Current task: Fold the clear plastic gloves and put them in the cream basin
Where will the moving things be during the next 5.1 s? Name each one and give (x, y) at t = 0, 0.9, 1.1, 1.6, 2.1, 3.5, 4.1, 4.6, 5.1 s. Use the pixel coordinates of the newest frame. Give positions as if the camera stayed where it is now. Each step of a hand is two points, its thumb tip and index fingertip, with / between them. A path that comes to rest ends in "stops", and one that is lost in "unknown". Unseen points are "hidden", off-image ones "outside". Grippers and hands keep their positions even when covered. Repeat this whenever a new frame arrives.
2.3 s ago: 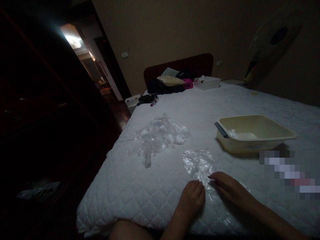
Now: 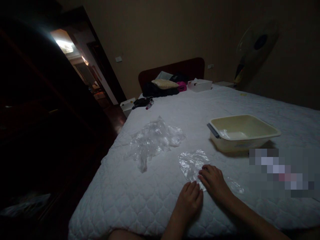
clear plastic glove: (197, 167) (202, 172) (203, 172) (201, 171) (200, 170) (202, 171) stops
left hand: (200, 196)/(203, 192) (207, 198)/(210, 191) (208, 198)/(211, 192) (210, 200)/(212, 193) (210, 200)/(212, 193) (209, 198)/(212, 191) (213, 200)/(216, 192) stops
right hand: (201, 176)/(199, 175) (230, 191)/(222, 189) (230, 192)/(220, 186) (220, 180)/(213, 172) (212, 176)/(210, 172) (230, 175)/(225, 172) (230, 181)/(222, 174) (226, 177)/(218, 170) (230, 177)/(222, 171)

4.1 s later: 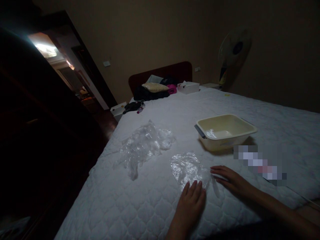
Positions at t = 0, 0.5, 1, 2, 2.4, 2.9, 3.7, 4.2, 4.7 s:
left hand: (202, 201)/(204, 192) (202, 200)/(204, 193) (201, 200)/(204, 192) (202, 201)/(205, 193) (202, 201)/(205, 192) (199, 199)/(201, 190) (183, 194)/(185, 185) (167, 165)/(169, 169) (173, 164)/(173, 163)
right hand: (217, 180)/(210, 173) (213, 176)/(206, 169) (216, 176)/(209, 170) (209, 174)/(210, 175) (206, 176)/(203, 170) (208, 174)/(203, 171) (208, 170)/(206, 168) (194, 152)/(194, 153) (194, 156)/(193, 155)

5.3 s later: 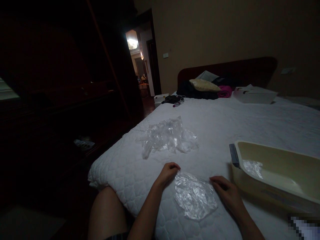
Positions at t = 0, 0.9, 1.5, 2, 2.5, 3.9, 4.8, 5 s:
left hand: (179, 169)/(180, 170) (178, 173)/(180, 166) (178, 173)/(180, 170) (175, 166)/(175, 163) (177, 171)/(175, 176) (181, 173)/(178, 174) (176, 175)/(178, 173) (176, 177)/(178, 176)
right hand: (212, 182)/(210, 181) (210, 180)/(210, 178) (210, 180)/(209, 181) (214, 178)/(212, 177) (217, 181)/(216, 183) (211, 182)/(211, 184) (212, 185)/(211, 185) (214, 187)/(214, 189)

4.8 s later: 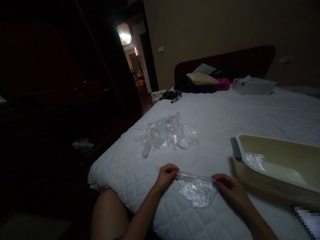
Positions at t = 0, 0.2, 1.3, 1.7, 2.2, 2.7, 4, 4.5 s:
clear plastic glove: (197, 188) (198, 190) (194, 190) (196, 192) (201, 195) (198, 195) (199, 200) (199, 199)
left hand: (177, 172)/(179, 170) (177, 175)/(179, 173) (177, 178)/(179, 180) (178, 183)/(180, 183) (182, 180)/(175, 184) (184, 185)/(178, 185) (178, 194)/(182, 193) (176, 201)/(182, 201)
right hand: (215, 181)/(214, 180) (216, 183)/(216, 184) (209, 183)/(211, 187) (209, 182)/(210, 187) (214, 175)/(219, 185) (212, 187)/(218, 188) (214, 201)/(211, 178) (191, 228)/(191, 201)

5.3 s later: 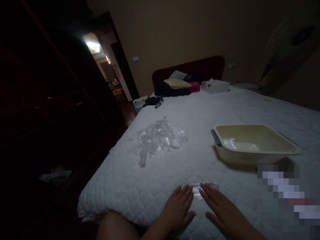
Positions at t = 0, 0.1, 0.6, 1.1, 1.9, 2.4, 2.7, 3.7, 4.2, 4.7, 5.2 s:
clear plastic glove: (197, 191) (197, 190) (190, 184) (192, 183) (190, 191) (189, 196) (188, 196) (186, 179) stops
left hand: (194, 216)/(196, 194) (194, 215)/(195, 194) (192, 213)/(189, 189) (191, 214)/(188, 189) (175, 196)/(181, 190) (183, 196)/(188, 192) (183, 193)/(188, 188) (181, 184)/(185, 189) (181, 182)/(183, 178) (180, 183)/(184, 175) (179, 184)/(184, 174)
right hand: (208, 212)/(200, 192) (212, 206)/(204, 188) (193, 200)/(188, 182) (203, 187)/(199, 173) (199, 196)/(192, 192) (199, 198)/(190, 191) (198, 201)/(190, 194) (191, 183)/(191, 184) (190, 181)/(191, 181) (193, 185)/(189, 179) (192, 189)/(186, 178)

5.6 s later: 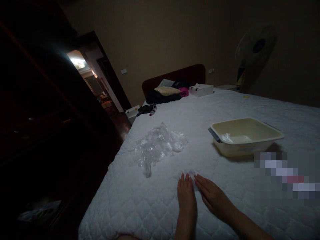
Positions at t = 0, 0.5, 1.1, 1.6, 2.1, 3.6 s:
clear plastic glove: (193, 181) (196, 182) (197, 185) (199, 184) (210, 173) (222, 139)
left hand: (188, 186)/(192, 177) (189, 190)/(192, 178) (195, 184)/(193, 182) (201, 189)/(200, 189) (202, 189)/(200, 188) (187, 183)/(189, 184)
right hand: (205, 193)/(193, 181) (205, 190)/(198, 183) (199, 178)/(198, 174) (200, 176)/(200, 177) (210, 165)/(211, 168) (221, 135)/(222, 137)

